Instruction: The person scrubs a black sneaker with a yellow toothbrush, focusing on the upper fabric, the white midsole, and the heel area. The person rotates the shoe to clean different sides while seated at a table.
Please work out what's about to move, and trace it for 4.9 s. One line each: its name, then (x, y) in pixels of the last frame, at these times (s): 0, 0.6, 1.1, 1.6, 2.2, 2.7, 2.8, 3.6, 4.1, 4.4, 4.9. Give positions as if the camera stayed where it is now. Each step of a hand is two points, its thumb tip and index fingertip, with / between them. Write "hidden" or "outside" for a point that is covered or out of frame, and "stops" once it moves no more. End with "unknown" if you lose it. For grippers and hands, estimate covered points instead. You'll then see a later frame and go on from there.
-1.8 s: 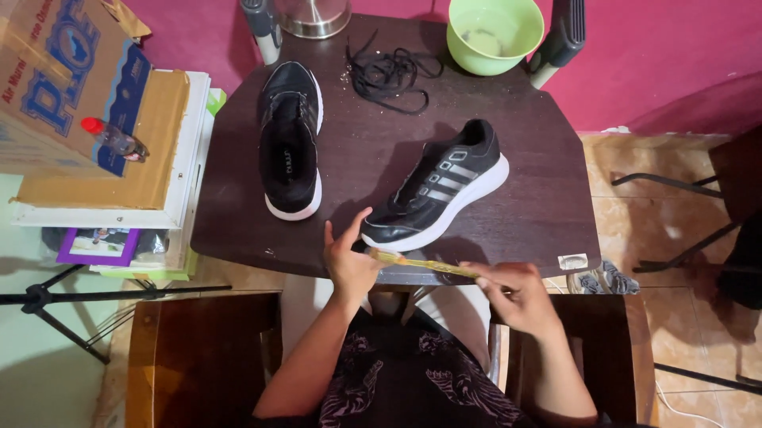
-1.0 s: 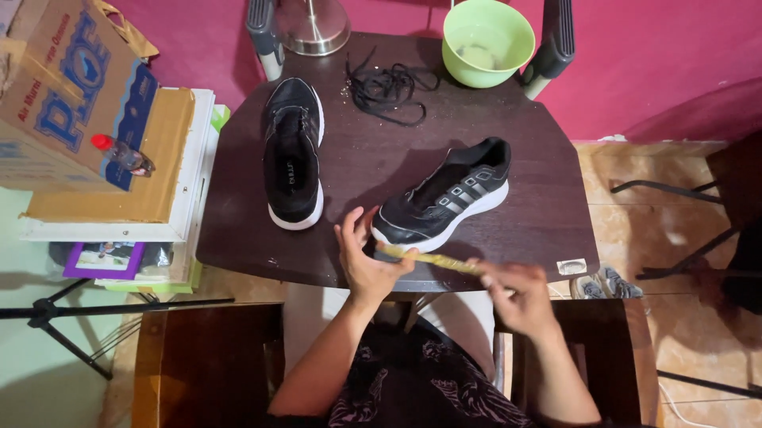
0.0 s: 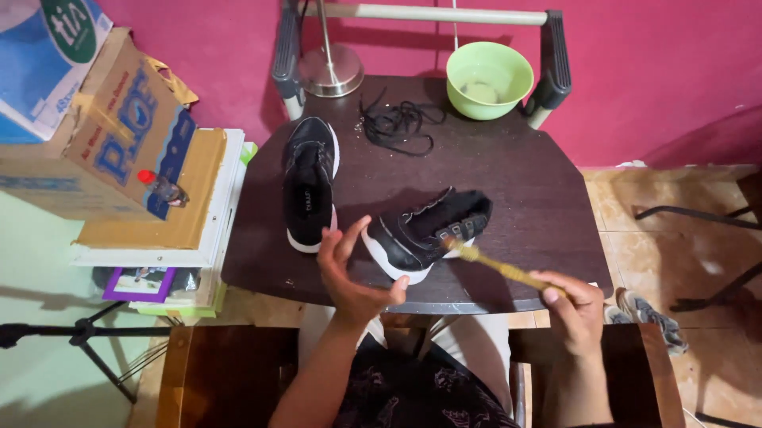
black sneaker with white sole: (426, 233) (415, 234) (413, 235) (414, 234) (418, 235) (419, 238) (416, 240) (434, 244) stops
yellow toothbrush: (502, 267) (477, 273) (456, 249) (469, 227) (473, 233) (463, 238) (475, 208) (496, 231) (499, 235) (504, 221) (516, 193)
left hand: (404, 275)/(340, 235) (410, 232)/(405, 190) (418, 237)/(406, 189) (420, 238)/(410, 187) (427, 234)/(416, 185) (417, 244)/(414, 185) (409, 246)/(411, 184) (435, 255)/(443, 198) (437, 264)/(445, 206) (432, 261)/(438, 202) (444, 277)/(429, 195)
right hand: (547, 291)/(538, 275) (510, 293)/(491, 273) (497, 266)/(485, 253) (507, 256)/(492, 250) (506, 245)/(494, 234) (493, 261)/(481, 252) (507, 240)/(493, 229) (552, 248)/(536, 240) (555, 250)/(538, 244) (559, 237)/(545, 246) (565, 225)/(545, 231)

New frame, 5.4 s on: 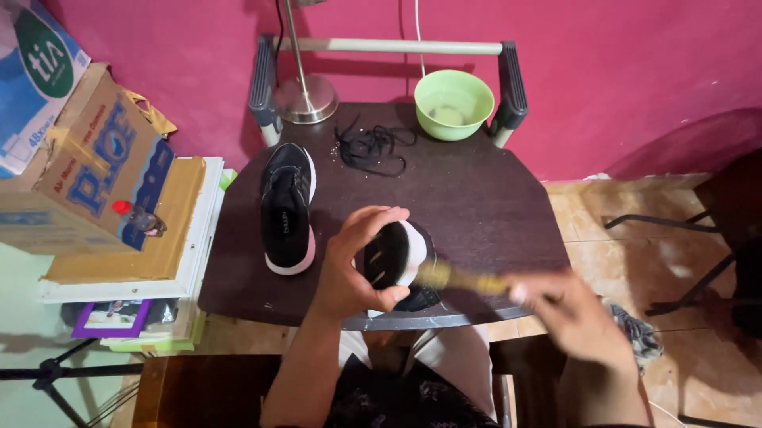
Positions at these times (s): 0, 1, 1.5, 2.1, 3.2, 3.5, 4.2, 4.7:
black sneaker with white sole: (399, 259) (396, 239) (405, 241) (418, 244) (419, 248) (410, 254) (385, 264) (376, 258)
yellow toothbrush: (464, 281) (439, 283) (445, 271) (449, 247) (476, 274) (462, 271) (426, 246) (410, 255)
left hand: (413, 294)/(400, 213) (412, 266)/(387, 208) (425, 259)/(398, 207) (434, 262)/(408, 210) (432, 269)/(414, 212) (424, 278)/(408, 220) (351, 306)/(383, 239) (344, 276)/(356, 235)
right hand: (511, 292)/(492, 290) (486, 335)/(465, 306) (482, 323)/(467, 297) (492, 311)/(474, 280) (517, 334)/(500, 300) (503, 314)/(487, 285) (471, 304)/(447, 268) (439, 310)/(430, 279)

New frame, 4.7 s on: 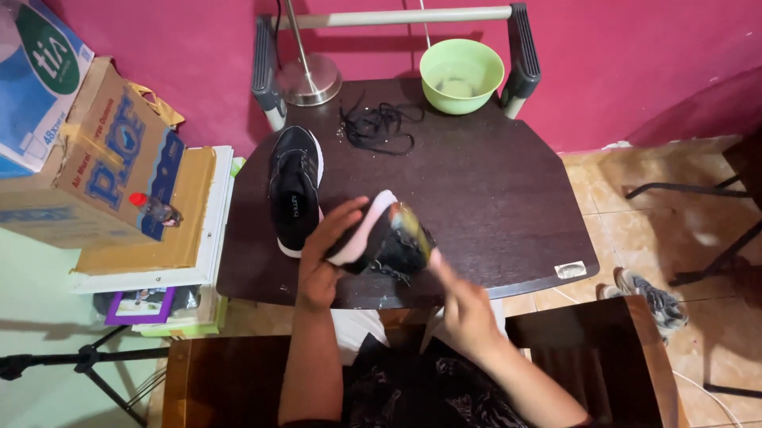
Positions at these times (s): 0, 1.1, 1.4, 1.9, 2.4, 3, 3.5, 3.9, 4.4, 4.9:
black sneaker with white sole: (381, 238) (373, 224) (373, 224) (372, 225) (370, 223) (374, 225) (373, 232) (364, 239) (357, 243) (363, 243)
yellow toothbrush: (418, 234) (423, 207) (398, 225) (405, 221) (399, 220) (378, 254) (404, 222) (404, 220) (374, 258) (386, 248)
left hand: (350, 258)/(360, 216) (336, 234)/(353, 185) (336, 238)/(351, 191) (337, 240)/(354, 192) (334, 235)/(346, 194) (333, 239)/(350, 198) (338, 245)/(357, 200) (319, 243)/(342, 211) (303, 254)/(331, 224) (309, 255)/(337, 228)
right hand: (449, 289)/(438, 258) (448, 257)/(441, 231) (442, 275)/(425, 249) (442, 271)/(427, 246) (433, 266)/(422, 240) (427, 294)/(406, 271) (445, 274)/(429, 247) (442, 275)/(428, 248) (418, 309)/(402, 280) (423, 302)/(409, 274)

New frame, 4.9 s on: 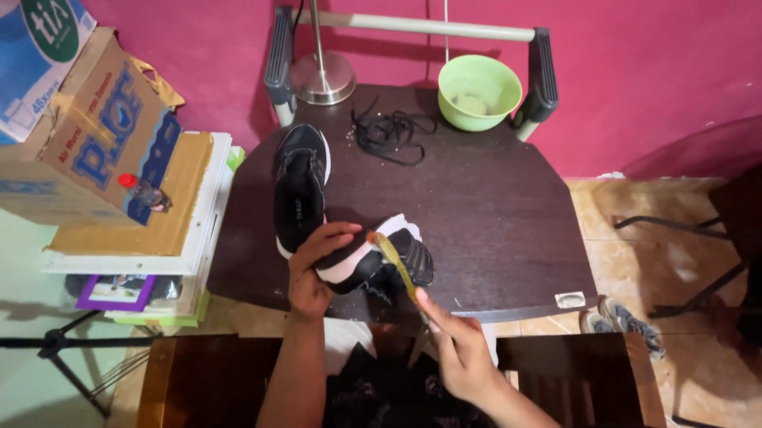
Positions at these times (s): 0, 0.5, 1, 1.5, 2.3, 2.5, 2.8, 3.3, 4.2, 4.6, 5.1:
black sneaker with white sole: (379, 258) (376, 258) (361, 267) (355, 283) (364, 279) (365, 278) (383, 268) (397, 252) (395, 245) stops
yellow toothbrush: (398, 264) (393, 258) (417, 254) (395, 291) (389, 307) (414, 296) (400, 309) (441, 253) (425, 266) (408, 278) (426, 275)
left hand: (321, 266)/(352, 239) (319, 274)/(342, 238) (297, 314)/(307, 244) (306, 334)/(313, 290) (306, 338)/(309, 294) (306, 334)/(310, 294) (330, 327)/(325, 286) (354, 312)/(348, 275) (340, 297)/(333, 263) (337, 293)/(332, 260) (344, 297)/(337, 263)
right hand: (431, 323)/(421, 293) (431, 317)/(420, 289) (428, 302)/(428, 271) (434, 344)/(419, 314) (437, 351)/(440, 370) (455, 342)/(457, 363) (441, 347)/(455, 372) (466, 304)/(460, 277) (451, 313)/(439, 290) (442, 322)/(425, 300) (450, 322)/(441, 296)

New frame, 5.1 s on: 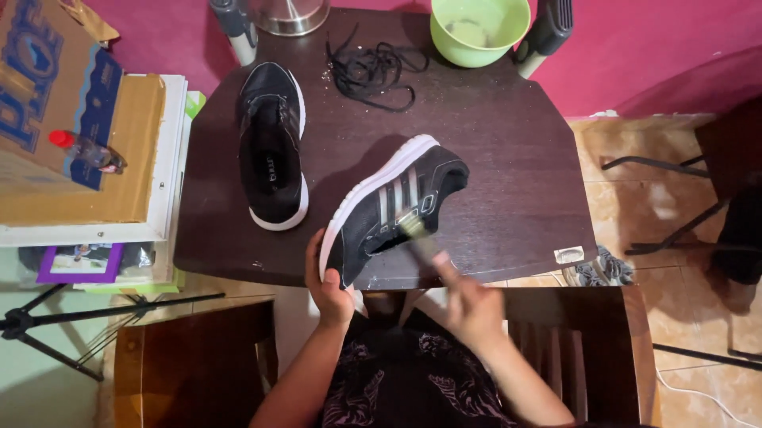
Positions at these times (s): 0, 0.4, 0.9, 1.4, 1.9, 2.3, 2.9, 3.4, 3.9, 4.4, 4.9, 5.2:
black sneaker with white sole: (391, 204) (398, 210) (409, 218) (412, 221) (374, 196) (365, 188) (395, 197) (396, 192) (394, 192) (394, 190) (397, 191) (400, 192)
yellow toothbrush: (423, 240) (503, 188) (491, 185) (472, 204) (411, 229) (428, 208) (393, 232) (405, 234) (445, 194) (443, 177) (429, 190) (406, 215)
left hand: (334, 273)/(323, 232) (343, 278)/(330, 234) (361, 289)/(350, 245) (359, 289)/(354, 251) (322, 246)/(301, 214) (371, 266)/(306, 219) (359, 249)/(325, 220) (364, 245)/(328, 221) (351, 235)/(324, 213) (350, 232)/(320, 206) (356, 240)/(325, 213) (355, 245)/(334, 211)
right hand: (449, 288)/(440, 263) (518, 254)/(511, 224) (512, 247)/(499, 211) (498, 258)/(482, 235) (457, 278)/(437, 260) (464, 254)/(448, 233) (439, 274)/(420, 255) (450, 276)/(430, 267) (474, 248)/(460, 237) (466, 237)/(452, 223) (460, 245)/(449, 244) (448, 262)/(432, 235)

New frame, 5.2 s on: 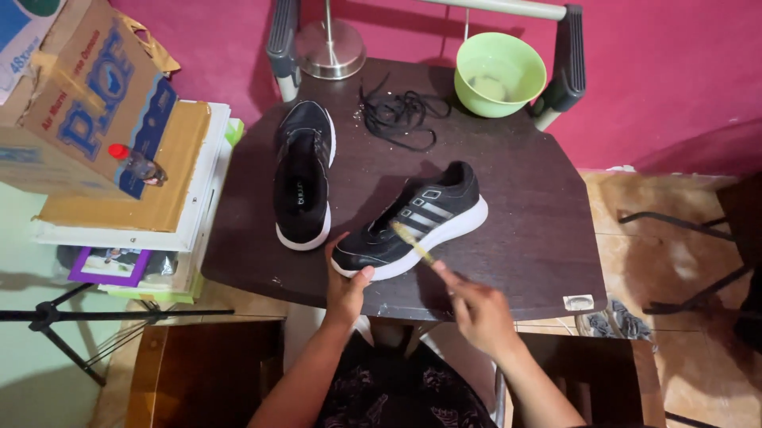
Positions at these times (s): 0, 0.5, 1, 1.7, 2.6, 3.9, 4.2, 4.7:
black sneaker with white sole: (412, 224) (406, 220) (405, 220) (439, 232) (423, 229) stops
yellow toothbrush: (416, 245) (438, 235) (487, 202) (495, 234) (493, 216) (459, 227) stops
left hand: (366, 269)/(348, 237) (363, 262)/(335, 234) (361, 262)/(337, 232) (421, 301)/(421, 251) (426, 209)/(422, 199) (425, 199)/(418, 192) (425, 197)/(419, 188) (419, 192)/(419, 185)
right hand: (454, 293)/(439, 265) (465, 281)/(457, 286) (503, 253)/(501, 226) (495, 294)/(500, 259) (507, 270)/(504, 242) (484, 285)/(472, 261) (482, 277)/(474, 249) (480, 278)/(472, 250)

